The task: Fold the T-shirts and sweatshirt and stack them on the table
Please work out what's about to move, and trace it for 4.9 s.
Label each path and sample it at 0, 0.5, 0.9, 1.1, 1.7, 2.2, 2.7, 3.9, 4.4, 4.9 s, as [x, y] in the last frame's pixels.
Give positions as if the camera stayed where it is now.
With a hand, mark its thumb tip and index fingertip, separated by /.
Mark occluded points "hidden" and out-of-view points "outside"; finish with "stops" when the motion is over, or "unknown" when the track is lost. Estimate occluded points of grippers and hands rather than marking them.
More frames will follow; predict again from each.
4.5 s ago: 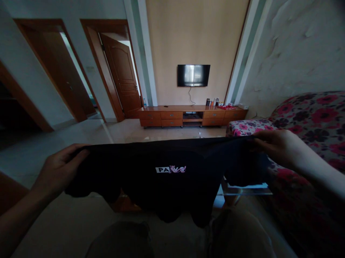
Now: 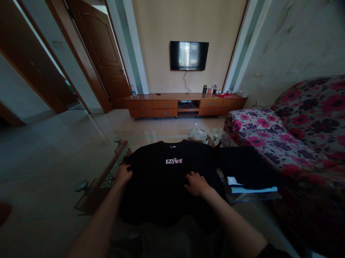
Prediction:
right hand: [185, 186]/[185, 179] [186, 187]/[186, 179] [186, 187]/[185, 179] [186, 188]/[186, 179] [187, 188]/[186, 180] [186, 190]/[184, 179] [185, 190]/[184, 179] [211, 157]/[214, 152] [207, 156]/[206, 148] [195, 168]/[191, 164]

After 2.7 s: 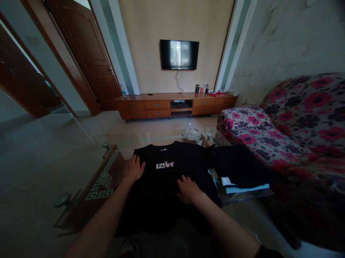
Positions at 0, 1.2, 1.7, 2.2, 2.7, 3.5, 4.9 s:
right hand: [178, 196]/[177, 184] [204, 158]/[207, 153] [200, 157]/[199, 149] [189, 171]/[184, 166] [191, 166]/[190, 162] [194, 158]/[197, 153] [188, 144]/[191, 141]

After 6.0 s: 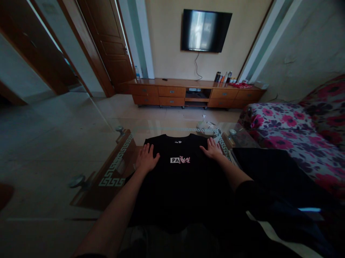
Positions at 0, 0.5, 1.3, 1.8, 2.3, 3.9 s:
black T-shirt with white and pink chest logo: [180, 187] [180, 187] [181, 185] [180, 192] [180, 197] [184, 224]
left hand: [158, 154]/[152, 146] [155, 155]/[155, 153] [157, 162]/[155, 154] [137, 181]/[127, 171] [130, 204]/[120, 191] unknown
right hand: [201, 146]/[209, 140] [206, 153]/[210, 147] [209, 166]/[214, 154] [212, 184]/[221, 171] [228, 208]/[234, 190] [271, 231]/[265, 231]

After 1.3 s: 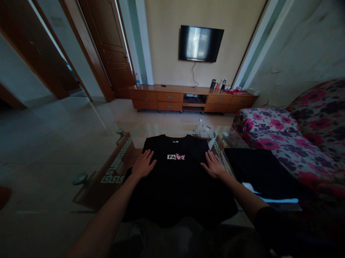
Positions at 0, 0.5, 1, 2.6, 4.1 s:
black T-shirt with white and pink chest logo: [176, 181] [174, 186] [175, 190] [177, 209] [179, 194]
left hand: [154, 161]/[152, 153] [136, 176]/[127, 168] [129, 197]/[121, 186] unknown
right hand: [202, 164]/[206, 153] [204, 179]/[212, 167] [217, 199]/[223, 184] [247, 210]/[243, 213] [253, 197]/[249, 195]

